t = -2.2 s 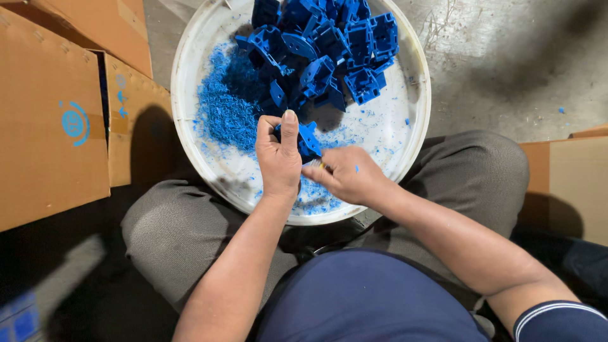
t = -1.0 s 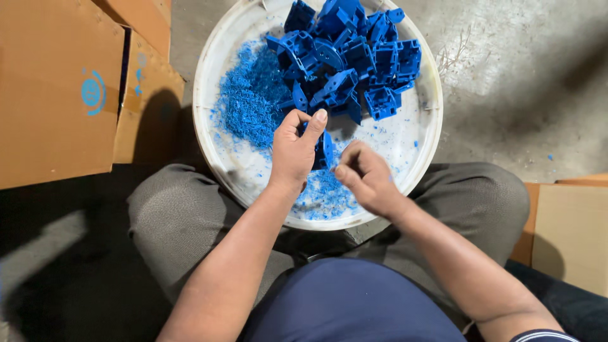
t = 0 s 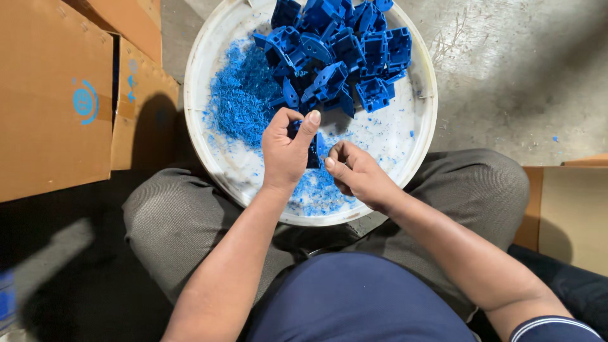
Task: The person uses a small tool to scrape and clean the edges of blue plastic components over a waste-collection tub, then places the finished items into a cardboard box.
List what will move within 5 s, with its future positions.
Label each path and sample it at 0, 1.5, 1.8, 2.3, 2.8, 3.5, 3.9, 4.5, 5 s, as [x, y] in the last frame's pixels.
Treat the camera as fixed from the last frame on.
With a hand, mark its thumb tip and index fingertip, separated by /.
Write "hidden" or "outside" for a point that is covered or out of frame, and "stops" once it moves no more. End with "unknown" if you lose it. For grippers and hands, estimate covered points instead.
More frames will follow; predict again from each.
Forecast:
yellow utility knife: hidden [341, 170] [349, 144] [337, 156] [341, 164] [346, 163] [364, 150] [348, 137] [347, 128]
blue plastic housing: [313, 149] [309, 143] [321, 139] [320, 146] [315, 140] [323, 157] [317, 156] [329, 145] [338, 142]
left hand: [315, 115]/[308, 129] [302, 109]/[304, 122] [309, 113]/[311, 123] [310, 112]/[307, 132] [298, 112]/[305, 125] [299, 137]/[309, 142] [294, 134]/[305, 140] [319, 139]/[320, 139] [336, 161]/[317, 149]
right hand: [328, 163]/[335, 166] [320, 178]/[323, 153] [323, 162]/[337, 135] [317, 171]/[344, 162] [322, 178]/[347, 171] [323, 185]/[344, 167] [349, 160]/[346, 154] [336, 148]/[333, 142] [358, 141]/[345, 112]

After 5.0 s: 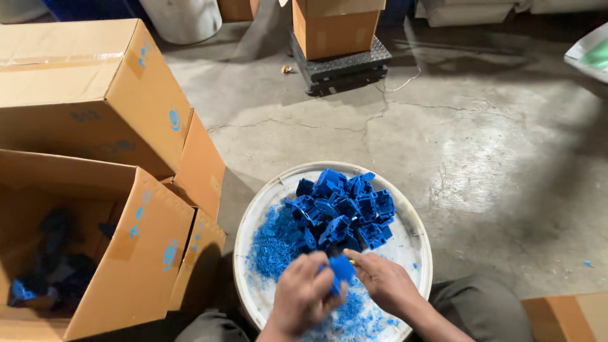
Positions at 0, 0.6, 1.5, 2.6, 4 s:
yellow utility knife: [352, 262] [339, 242] [323, 274] [323, 267] [336, 256]
blue plastic housing: [339, 272] [303, 228] [313, 251] stops
left hand: [339, 286]/[325, 277] [294, 215]/[296, 215] [306, 242]/[301, 244] [307, 240]/[303, 244] [307, 237]/[305, 238]
right hand: [362, 272]/[349, 250] [349, 258]/[338, 237] [338, 284]/[322, 268] [340, 281]/[324, 267] [347, 268]/[337, 248]

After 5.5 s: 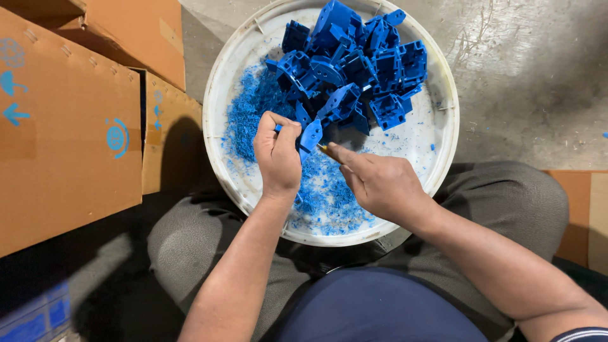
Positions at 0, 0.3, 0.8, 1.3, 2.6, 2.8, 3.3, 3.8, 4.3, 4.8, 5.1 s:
yellow utility knife: [325, 149] [325, 151] [330, 162] [350, 142] [362, 138] [352, 162] [339, 171] [339, 171] [338, 164] [340, 154] [348, 144]
blue plastic housing: [308, 137] [308, 137] [306, 135] [320, 139] [323, 148] [317, 154] [324, 162] [322, 160] [322, 153] [324, 155] [316, 145]
left hand: [294, 124]/[293, 131] [295, 124]/[293, 134] [292, 120]/[289, 132] [306, 124]/[304, 125] [345, 174]/[332, 131] [341, 185]/[330, 140] [340, 191]/[336, 152] [345, 187]/[336, 150] [351, 177]/[333, 149] [362, 163]/[329, 139] [353, 162]/[324, 131]
right hand: [343, 167]/[331, 145] [339, 167]/[329, 146] [343, 178]/[331, 151] [349, 159]/[345, 147] [365, 154]/[356, 134] [358, 167]/[348, 151] [348, 178]/[349, 160] [349, 177]/[347, 160] [347, 174]/[345, 156] [353, 167]/[347, 145] [356, 151]/[349, 147]

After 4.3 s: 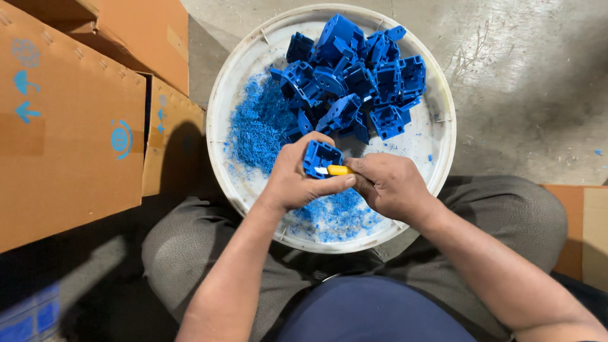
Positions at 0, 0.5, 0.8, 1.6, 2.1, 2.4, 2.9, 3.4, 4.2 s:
yellow utility knife: [338, 170] [340, 161] [348, 152] [343, 164] [348, 158] [346, 161] [346, 162] [341, 164] [340, 159]
left hand: [350, 183]/[334, 155] [361, 170]/[330, 146] [352, 168]/[325, 138] [349, 181]/[332, 147] [342, 171]/[325, 139] [339, 170]/[326, 142] [340, 172]/[330, 143] [339, 176]/[329, 148] [357, 172]/[327, 141]
right hand: [346, 180]/[345, 163] [352, 173]/[347, 153] [356, 159]/[349, 154] [349, 172]/[348, 158] [353, 161]/[356, 164] [353, 163]/[362, 166] [351, 164]/[360, 168] [346, 172]/[344, 163] [350, 163]/[343, 160]

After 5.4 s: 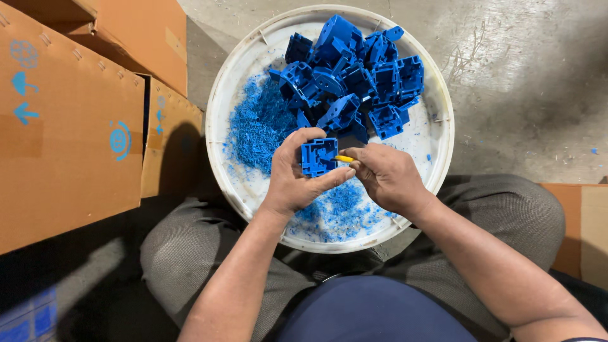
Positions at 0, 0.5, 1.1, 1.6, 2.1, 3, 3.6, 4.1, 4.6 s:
yellow utility knife: [346, 159] [341, 159] [339, 173] [340, 171] [338, 173] [342, 169] [341, 176] [361, 168] [417, 220]
blue plastic housing: [319, 158] [321, 160] [326, 169] [322, 165] [322, 167] [319, 162] [326, 170] [321, 165] [403, 230]
left hand: [348, 175]/[326, 140] [350, 178]/[328, 145] [340, 187]/[335, 155] [336, 186]/[333, 153] [339, 191]/[334, 156] [345, 183]/[332, 149] [344, 194]/[337, 156] [345, 199]/[333, 150] [415, 242]/[401, 223]
right hand: [351, 166]/[344, 152] [349, 168]/[343, 153] [346, 178]/[344, 173] [346, 178]/[345, 161] [345, 181]/[346, 165] [350, 175]/[345, 164] [348, 179]/[349, 176] [362, 176]/[357, 175] [403, 233]/[408, 202]

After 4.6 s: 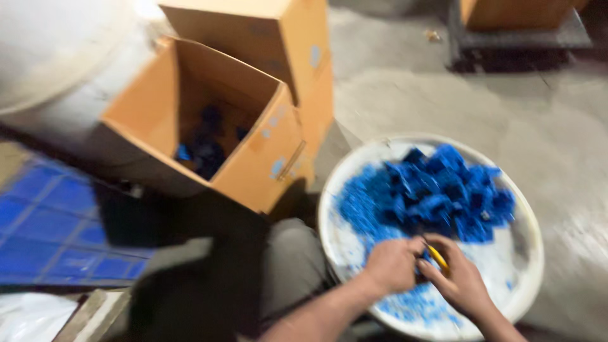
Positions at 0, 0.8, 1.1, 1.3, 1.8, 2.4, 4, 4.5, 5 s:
yellow utility knife: [436, 256] [424, 238] [417, 227] [404, 185] [416, 150] [422, 190] [481, 176] [468, 194] [381, 177]
blue plastic housing: [422, 261] [397, 243] [387, 242] [374, 199] [384, 173] [385, 194] hidden hidden hidden
blue plastic housing: [474, 228] [474, 228] [474, 228] [474, 228] [474, 228] [474, 228] [474, 228] [397, 172] [326, 140]
left hand: [431, 273]/[421, 254] [387, 239]/[392, 230] [391, 260]/[394, 237] [387, 223]/[379, 199] [405, 190]/[394, 165] [391, 201]/[384, 185] unknown
right hand: [422, 264]/[430, 238] [375, 232]/[375, 207] [392, 216]/[388, 203] [389, 189]/[382, 182] [398, 164]/[387, 156] [408, 200]/[400, 193] [459, 175]/[460, 179] [447, 194]/[455, 197] [383, 184]/[372, 178]

